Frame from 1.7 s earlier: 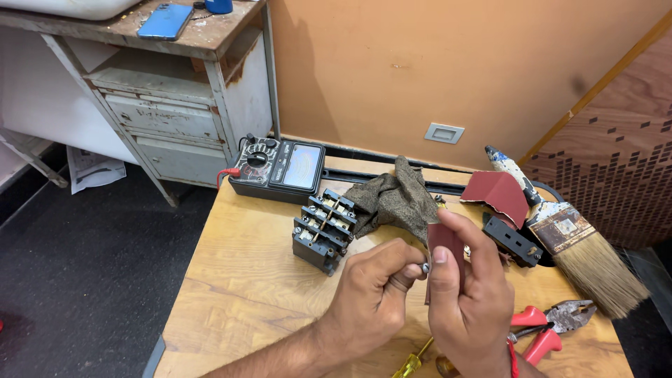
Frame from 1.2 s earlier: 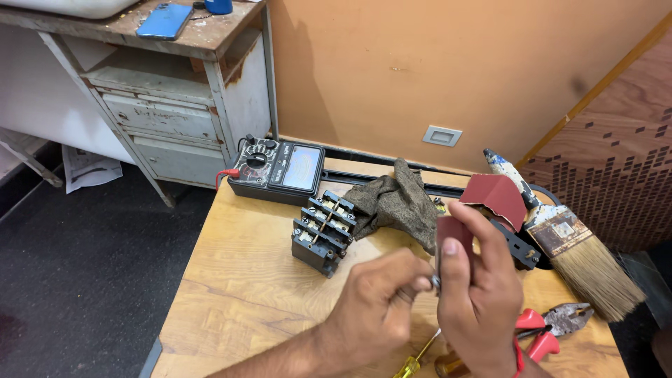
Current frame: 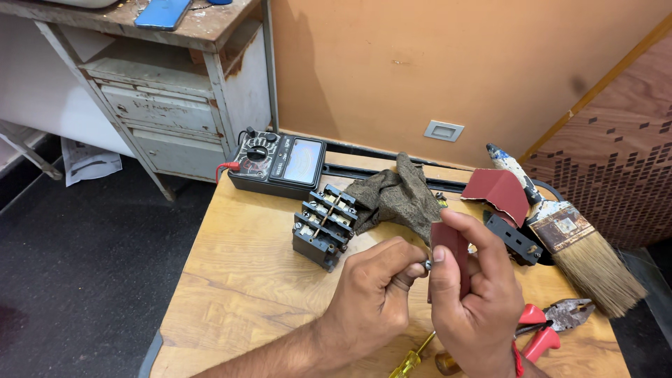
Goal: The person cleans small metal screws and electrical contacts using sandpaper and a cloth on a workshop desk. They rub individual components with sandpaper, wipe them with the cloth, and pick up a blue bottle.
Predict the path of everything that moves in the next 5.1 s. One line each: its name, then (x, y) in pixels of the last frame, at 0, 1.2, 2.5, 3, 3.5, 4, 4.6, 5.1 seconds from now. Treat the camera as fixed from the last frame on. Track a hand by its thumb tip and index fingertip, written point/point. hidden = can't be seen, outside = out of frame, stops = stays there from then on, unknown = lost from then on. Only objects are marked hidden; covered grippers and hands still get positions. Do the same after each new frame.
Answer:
small metal screw: (426, 265) (428, 269) (436, 286) (445, 306) (430, 270) (419, 253) (425, 252) hidden
small folded red sandpaper piece: (448, 248) (451, 246) (460, 278) (472, 218) (465, 259) (455, 254) (460, 240) (448, 253)
left hand: (414, 264)/(424, 262) (412, 268)/(422, 263) (423, 281)/(434, 283) (423, 304)/(438, 297) (411, 272)/(414, 266) (415, 258)/(418, 260) (414, 254)/(425, 260) (420, 261)/(423, 257)
right hand: (440, 255)/(455, 220) (442, 251)/(459, 219) (450, 279)/(465, 246) (463, 223)/(472, 189) (444, 278)/(444, 268) (422, 270)/(430, 257) (425, 262)/(434, 244) (454, 256)/(453, 216)

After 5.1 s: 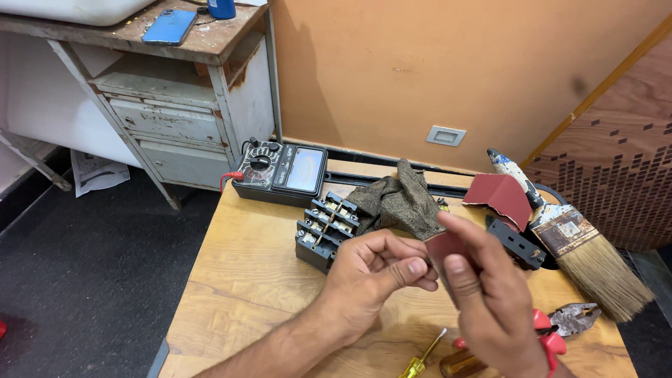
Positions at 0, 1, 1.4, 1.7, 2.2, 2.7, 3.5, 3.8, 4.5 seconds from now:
small metal screw: hidden hidden hidden hidden hidden (424, 252) (429, 274) (420, 263) (417, 260)
small folded red sandpaper piece: (446, 255) (435, 243) (425, 255) (430, 250) (439, 244) (447, 239) (441, 238) (434, 240) (433, 243)
right hand: (452, 258)/(450, 218) (440, 242)/(439, 219) (433, 251)/(433, 229) (435, 249)/(434, 228) (432, 241)/(430, 222) (454, 235)/(463, 200) (439, 238)/(449, 221) (434, 239)/(450, 223) (431, 241)/(445, 225)

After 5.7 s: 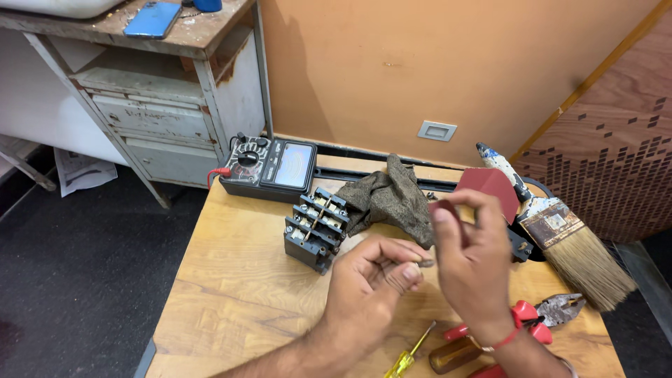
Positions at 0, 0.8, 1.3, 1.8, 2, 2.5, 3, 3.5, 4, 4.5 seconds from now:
small metal screw: (424, 264) (412, 258) (416, 261) (416, 262) (415, 260) (413, 256) (419, 268) (419, 262) (419, 255) (419, 252)
small folded red sandpaper piece: (444, 219) (424, 255) (428, 240) (425, 239) (419, 256) (428, 231) (431, 237) (421, 246) (461, 267) (457, 263)
left hand: (416, 271)/(416, 261) (408, 258)/(410, 252) (411, 267)/(411, 258) (413, 267)/(413, 259) (407, 259)/(406, 252) (405, 258)/(407, 253) (413, 266)/(414, 259) (406, 254)/(406, 246) (410, 257)/(413, 249) (411, 256)/(416, 249)
right hand: (442, 213)/(452, 201) (426, 257)/(442, 240) (426, 241)/(440, 225) (425, 242)/(438, 226) (420, 253)/(432, 238) (430, 234)/(441, 221) (432, 245)/(448, 229) (421, 250)/(441, 234) (430, 263)/(434, 241) (428, 256)/(431, 241)

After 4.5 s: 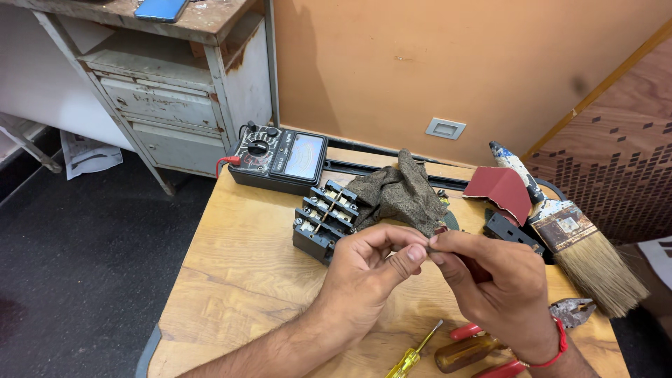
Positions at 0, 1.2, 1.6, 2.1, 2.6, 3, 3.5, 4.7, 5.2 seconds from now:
small metal screw: (428, 250) hidden (420, 237) (433, 271) (430, 263) (427, 256) (422, 248) hidden hidden
small folded red sandpaper piece: (467, 262) (435, 236) (438, 224) (452, 246) (447, 237) (431, 245) (458, 243) (427, 235) (428, 230)
left hand: (420, 253)/(425, 246) (420, 262)/(417, 256) (411, 248)/(408, 241) (428, 273)/(427, 268) (426, 268)/(423, 264) (417, 255)/(414, 251) (413, 253)/(413, 248) (417, 257)/(419, 254) (421, 261)/(424, 261)
right hand: (437, 254)/(441, 239) (438, 239)/(459, 229) (445, 234)/(459, 222) (443, 244)/(460, 234) (439, 238)/(455, 228) (436, 245)/(450, 236) (443, 255)/(441, 236) (430, 232)/(430, 213) (434, 231)/(431, 212)

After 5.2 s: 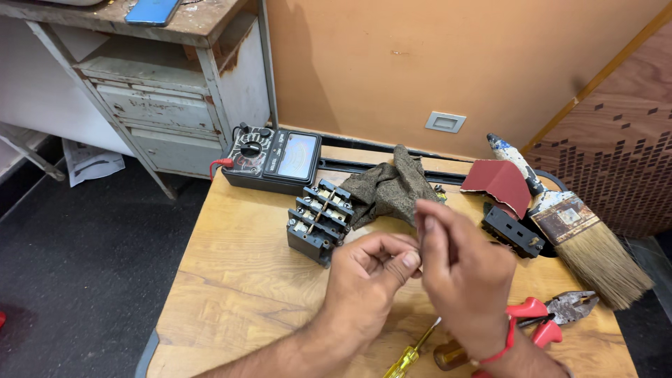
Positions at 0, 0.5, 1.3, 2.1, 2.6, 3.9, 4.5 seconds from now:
small metal screw: hidden hidden (419, 244) hidden hidden (432, 257) (424, 247)
small folded red sandpaper piece: (421, 225) (414, 245) (439, 226) (429, 249) (421, 234) (454, 246) (452, 234)
left hand: (416, 256)/(419, 255) (407, 248)/(409, 247) (408, 250)/(409, 244) (412, 250)/(414, 245) (418, 260)/(416, 257) (423, 261)/(423, 255) (413, 251)/(417, 249)
right hand: (427, 225)/(423, 206) (425, 235)/(418, 217) (440, 244)/(432, 237) (424, 248)/(416, 231) (429, 222)/(423, 212) (442, 263)/(436, 243) (453, 247)/(439, 229)

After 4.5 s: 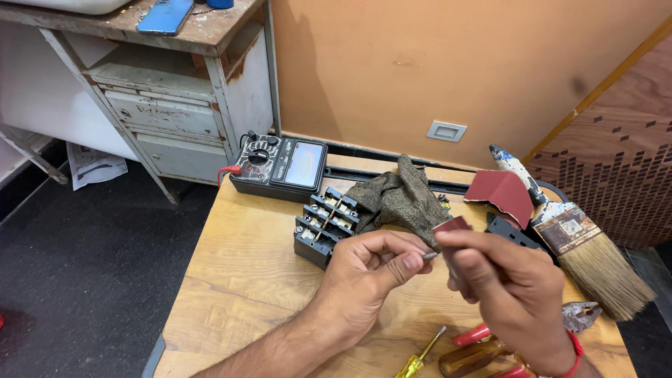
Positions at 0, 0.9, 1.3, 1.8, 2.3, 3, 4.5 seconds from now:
small metal screw: (428, 256) hidden hidden (415, 249) (431, 269) (430, 253) (410, 242)
small folded red sandpaper piece: (456, 244) (422, 243) (422, 242) (457, 226) (457, 253) (463, 245) hidden
left hand: (418, 260)/(421, 258) (427, 271)/(423, 270) (422, 267)/(421, 266) (403, 252)/(409, 252) (414, 269)/(427, 267) (416, 263)/(420, 256) (396, 244)/(403, 242)
right hand: (457, 256)/(443, 238) (433, 234)/(423, 222) (432, 230)/(423, 220) (469, 203)/(443, 207) (443, 275)/(449, 252) (466, 258)/(455, 237) (417, 273)/(410, 248)

